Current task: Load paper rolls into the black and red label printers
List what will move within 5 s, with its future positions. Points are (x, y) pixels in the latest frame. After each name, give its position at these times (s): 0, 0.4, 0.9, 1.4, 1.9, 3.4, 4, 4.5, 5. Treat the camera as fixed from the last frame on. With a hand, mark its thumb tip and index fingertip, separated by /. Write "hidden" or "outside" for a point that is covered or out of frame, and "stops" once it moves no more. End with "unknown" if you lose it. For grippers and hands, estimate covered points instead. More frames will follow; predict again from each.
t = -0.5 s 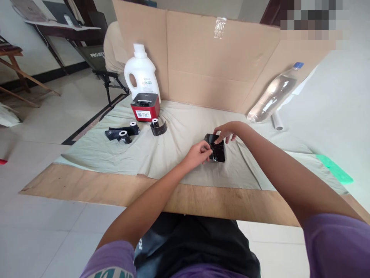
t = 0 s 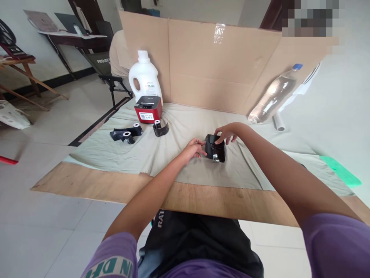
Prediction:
left hand: (203, 150)/(201, 144) (205, 149)/(203, 144) (206, 151)/(208, 139) (208, 146)/(212, 137) (212, 142)/(209, 134) (213, 142)/(208, 134) (214, 135)/(205, 133) (214, 141)/(208, 133) (213, 140)/(207, 134)
right hand: (215, 147)/(215, 138) (215, 147)/(215, 137) (218, 142)/(218, 133) (222, 142)/(218, 137) (221, 143)/(217, 139) (222, 143)/(221, 137) (224, 139)/(218, 138) (220, 141)/(219, 137) (221, 141)/(220, 137)

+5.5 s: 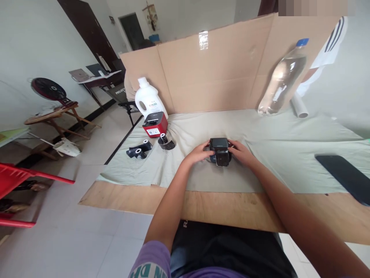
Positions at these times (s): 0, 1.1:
right hand: (227, 148)/(224, 141) (215, 159)/(224, 143)

